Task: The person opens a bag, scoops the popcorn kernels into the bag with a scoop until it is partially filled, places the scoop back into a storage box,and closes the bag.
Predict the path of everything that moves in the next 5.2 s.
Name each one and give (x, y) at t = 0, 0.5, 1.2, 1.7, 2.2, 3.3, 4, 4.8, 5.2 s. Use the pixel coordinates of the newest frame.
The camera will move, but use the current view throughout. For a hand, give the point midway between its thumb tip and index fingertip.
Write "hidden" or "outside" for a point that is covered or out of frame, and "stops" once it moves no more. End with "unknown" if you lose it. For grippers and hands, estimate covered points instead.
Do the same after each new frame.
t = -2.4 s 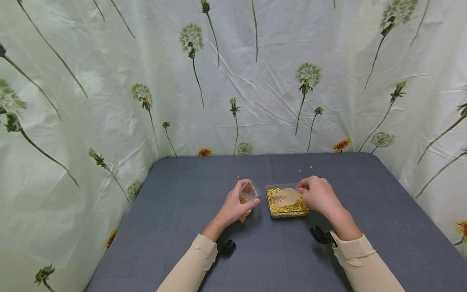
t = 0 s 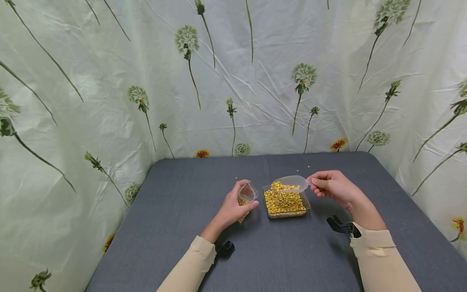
translucent plastic scoop: (291, 184) (283, 184) (267, 190) (266, 191) (265, 192) (281, 202) (304, 195) (293, 200) (292, 199)
right hand: (308, 182) (300, 181) (285, 186) (281, 188) (277, 187) (291, 197) (313, 188) (305, 197) (306, 198)

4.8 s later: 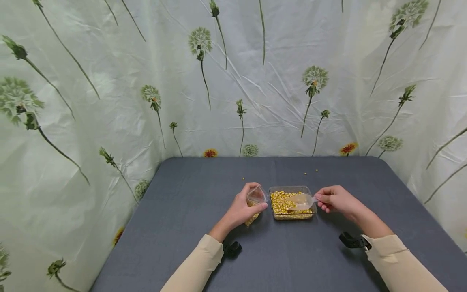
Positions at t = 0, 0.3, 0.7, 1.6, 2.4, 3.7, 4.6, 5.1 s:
translucent plastic scoop: (301, 202) (300, 201) (301, 198) (292, 190) (277, 191) (264, 192) (262, 192) (275, 186)
right hand: (314, 200) (315, 201) (317, 198) (309, 190) (294, 189) (276, 187) (274, 187) (290, 179)

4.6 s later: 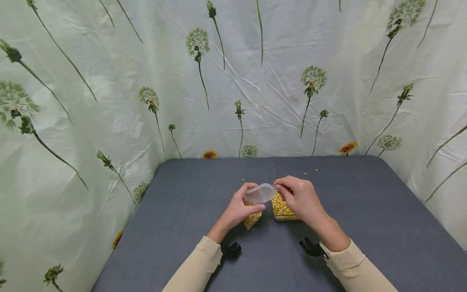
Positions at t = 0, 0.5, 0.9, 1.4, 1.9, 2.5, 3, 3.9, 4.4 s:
translucent plastic scoop: (262, 193) (275, 187) (289, 185) (290, 200) (309, 193) (300, 199) (299, 198) (300, 188) (296, 185)
right hand: (274, 188) (290, 180) (303, 178) (300, 191) (316, 184) (312, 195) (313, 195) (316, 185) (314, 182)

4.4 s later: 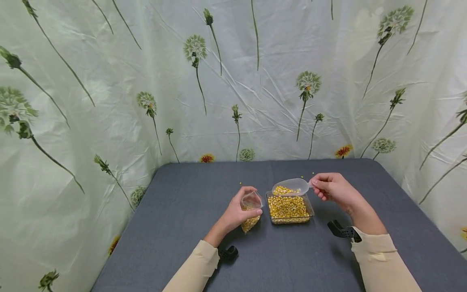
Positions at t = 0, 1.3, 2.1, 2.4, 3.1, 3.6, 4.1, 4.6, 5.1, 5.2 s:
translucent plastic scoop: (293, 187) (269, 196) (264, 196) (262, 193) (271, 189) (281, 193) (284, 199) (302, 194) (296, 199) (292, 200)
right hand: (310, 184) (285, 192) (278, 190) (275, 189) (286, 184) (294, 188) (295, 194) (308, 192) (308, 198) (307, 200)

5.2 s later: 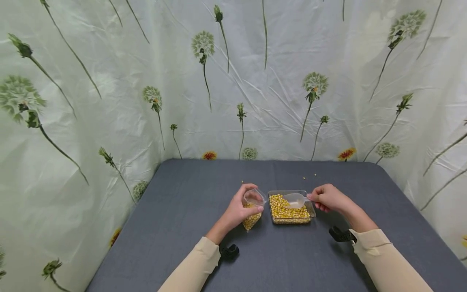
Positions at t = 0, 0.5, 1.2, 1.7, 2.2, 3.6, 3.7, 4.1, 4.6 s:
translucent plastic scoop: (295, 200) (296, 201) (297, 201) (296, 197) (289, 193) (272, 196) stops
right hand: (310, 202) (312, 202) (315, 205) (314, 200) (307, 195) (291, 196) stops

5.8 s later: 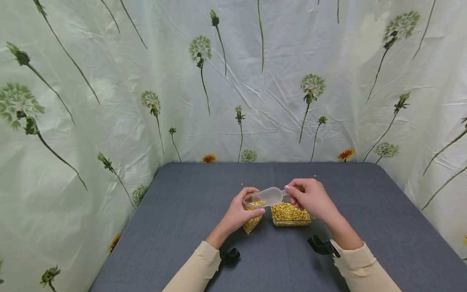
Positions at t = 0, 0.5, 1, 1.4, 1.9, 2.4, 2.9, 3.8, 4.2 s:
translucent plastic scoop: (268, 197) (267, 198) (274, 195) (287, 191) (306, 201) (304, 209) (300, 209) (292, 213) (294, 210)
right hand: (284, 193) (283, 193) (290, 191) (304, 188) (319, 197) (316, 205) (313, 205) (308, 211) (310, 210)

